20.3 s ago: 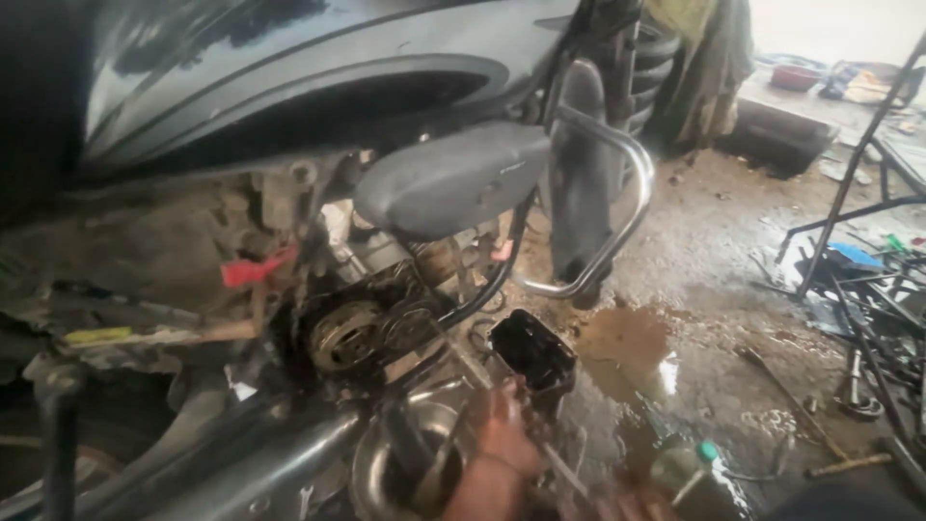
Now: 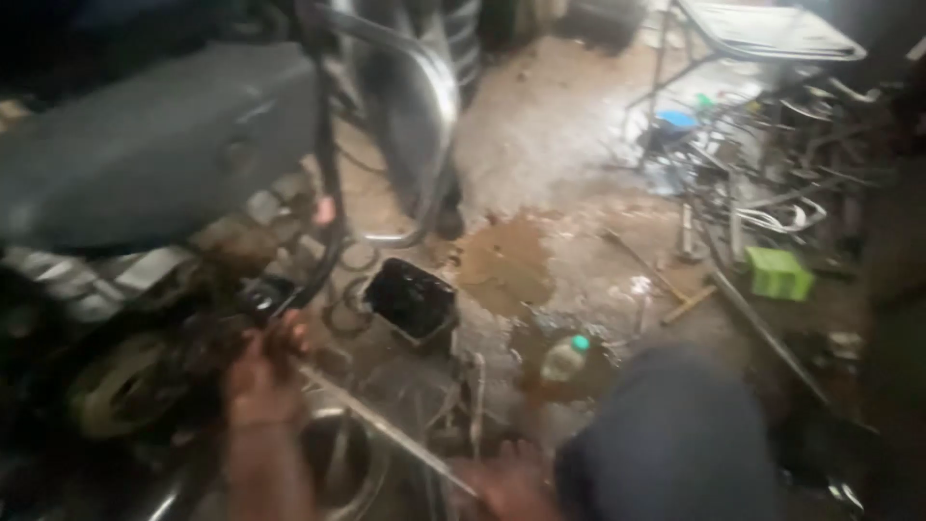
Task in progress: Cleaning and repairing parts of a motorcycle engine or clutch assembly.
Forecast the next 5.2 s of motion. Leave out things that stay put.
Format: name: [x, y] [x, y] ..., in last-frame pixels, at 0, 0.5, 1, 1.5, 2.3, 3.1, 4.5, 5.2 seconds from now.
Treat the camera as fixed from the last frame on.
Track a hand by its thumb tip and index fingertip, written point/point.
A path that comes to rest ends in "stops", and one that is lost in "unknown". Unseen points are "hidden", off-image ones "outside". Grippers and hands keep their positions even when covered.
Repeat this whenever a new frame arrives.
long T-handle socket wrench: [388, 430] [445, 399] [446, 398] [428, 390] [443, 393] [439, 392] [381, 398] [373, 271]
left hand: [253, 329]/[289, 319] [311, 330]/[315, 330] [322, 333]/[313, 321] [307, 332]/[302, 323] [200, 356]/[254, 345] [193, 347]/[234, 322] [267, 299]/[282, 291] [245, 387]/[260, 348]
right hand: [458, 502]/[455, 461] [522, 449]/[514, 429] [514, 460]/[505, 431] [509, 451]/[492, 414] [496, 453]/[486, 436] [495, 451]/[486, 443] unknown

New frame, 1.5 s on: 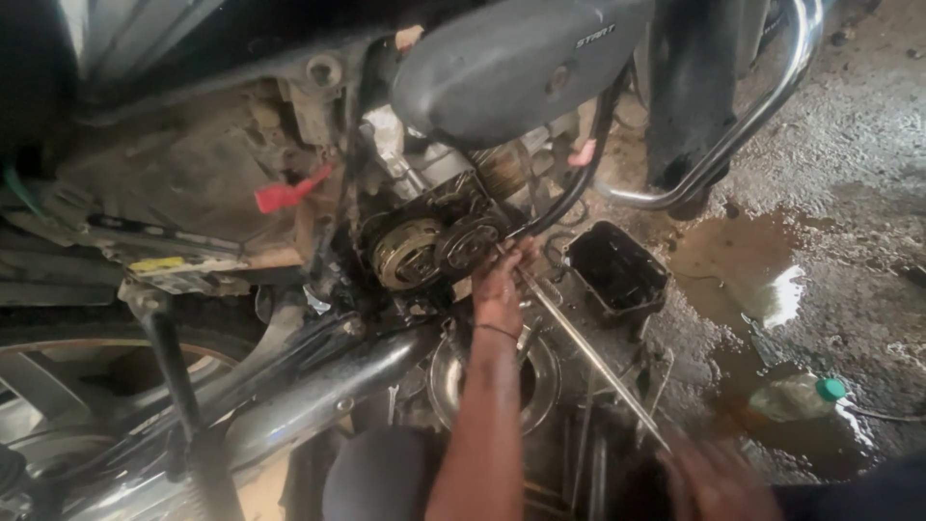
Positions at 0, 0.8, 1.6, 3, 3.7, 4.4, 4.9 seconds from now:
long T-handle socket wrench: [590, 357] [606, 369] [603, 366] [562, 344] [604, 223] [633, 370] [633, 370]
left hand: [517, 252]/[514, 242] [436, 233]/[467, 242] [433, 223]/[466, 216] [530, 206]/[540, 204] [515, 278]/[529, 248] [425, 443]/[429, 391] [473, 418]/[487, 389]
right hand: [666, 465]/[663, 419] [655, 459]/[649, 436] [652, 456]/[642, 442] unknown

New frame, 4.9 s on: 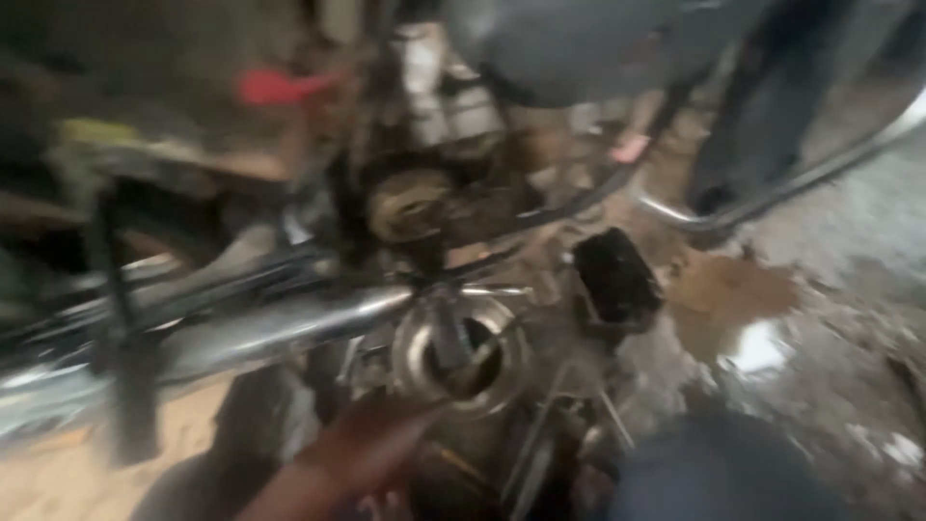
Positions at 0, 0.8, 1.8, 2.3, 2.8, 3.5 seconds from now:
thick steel tubular tool: [532, 475] [532, 475] [495, 510] [508, 492] [635, 370] [627, 414]
left hand: [430, 439]/[452, 409] [392, 487]/[397, 466] [424, 468]/[431, 444] [399, 474]/[407, 443] [423, 457]/[425, 441] [469, 505]/[472, 488]
right hand: [663, 436]/[663, 425] [550, 471]/[516, 462] [534, 483]/[522, 469] [548, 470]/[529, 456] [640, 433]/[641, 434] [645, 491]/[652, 483]

